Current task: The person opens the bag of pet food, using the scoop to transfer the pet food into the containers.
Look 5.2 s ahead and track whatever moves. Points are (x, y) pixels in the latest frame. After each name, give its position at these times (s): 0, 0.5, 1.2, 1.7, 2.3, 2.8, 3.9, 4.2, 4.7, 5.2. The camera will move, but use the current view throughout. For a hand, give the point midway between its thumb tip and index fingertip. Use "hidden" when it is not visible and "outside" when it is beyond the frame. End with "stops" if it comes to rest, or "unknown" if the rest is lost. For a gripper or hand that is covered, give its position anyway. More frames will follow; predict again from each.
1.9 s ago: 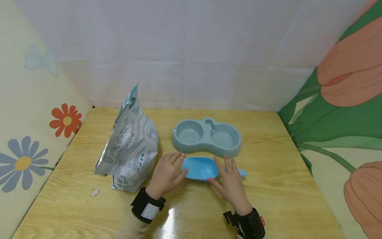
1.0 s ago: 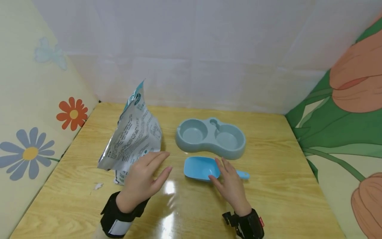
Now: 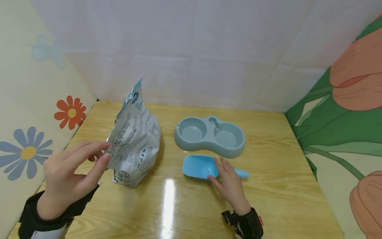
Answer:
left hand: (116, 154) (111, 129) (124, 124) (121, 125) (122, 127) (127, 127) (123, 127) (124, 138) (110, 141) (110, 136)
right hand: (219, 168) (220, 169) (216, 166) (187, 154) (157, 140) (131, 132) (138, 135) (136, 135) (135, 138) (136, 134)

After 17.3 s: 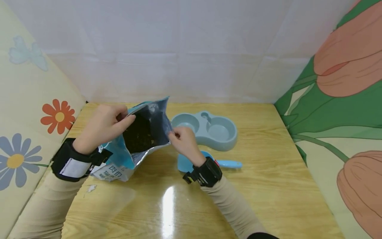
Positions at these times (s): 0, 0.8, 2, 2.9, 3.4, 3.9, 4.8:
blue plastic scoop: (202, 162) (202, 162) (201, 163) (201, 162) (203, 159) (208, 153) (203, 139)
right hand: (182, 138) (184, 142) (227, 164) (227, 168) (229, 167) (236, 162) (236, 146)

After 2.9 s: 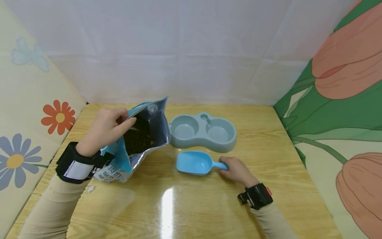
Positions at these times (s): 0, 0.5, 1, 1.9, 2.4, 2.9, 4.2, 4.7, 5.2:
blue plastic scoop: (201, 163) (203, 160) (208, 154) (203, 139) (180, 131) (160, 128) (148, 142) (144, 143) (140, 144)
right hand: (227, 169) (228, 168) (236, 162) (235, 147) (219, 138) (199, 132) (167, 142) (159, 139) (156, 140)

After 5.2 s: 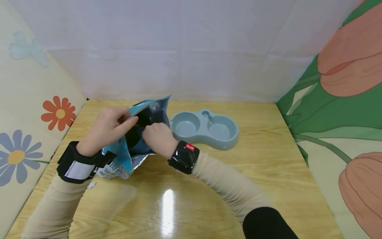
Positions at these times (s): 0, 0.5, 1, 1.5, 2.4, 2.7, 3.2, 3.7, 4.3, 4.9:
blue plastic scoop: (140, 143) (135, 142) (133, 141) (131, 138) (138, 132) (141, 133) (144, 133) (147, 133) (152, 132) (157, 130)
right hand: (156, 138) (150, 138) (147, 138) (147, 137) (164, 140) (169, 142) (173, 144) (179, 144) (186, 144) (193, 143)

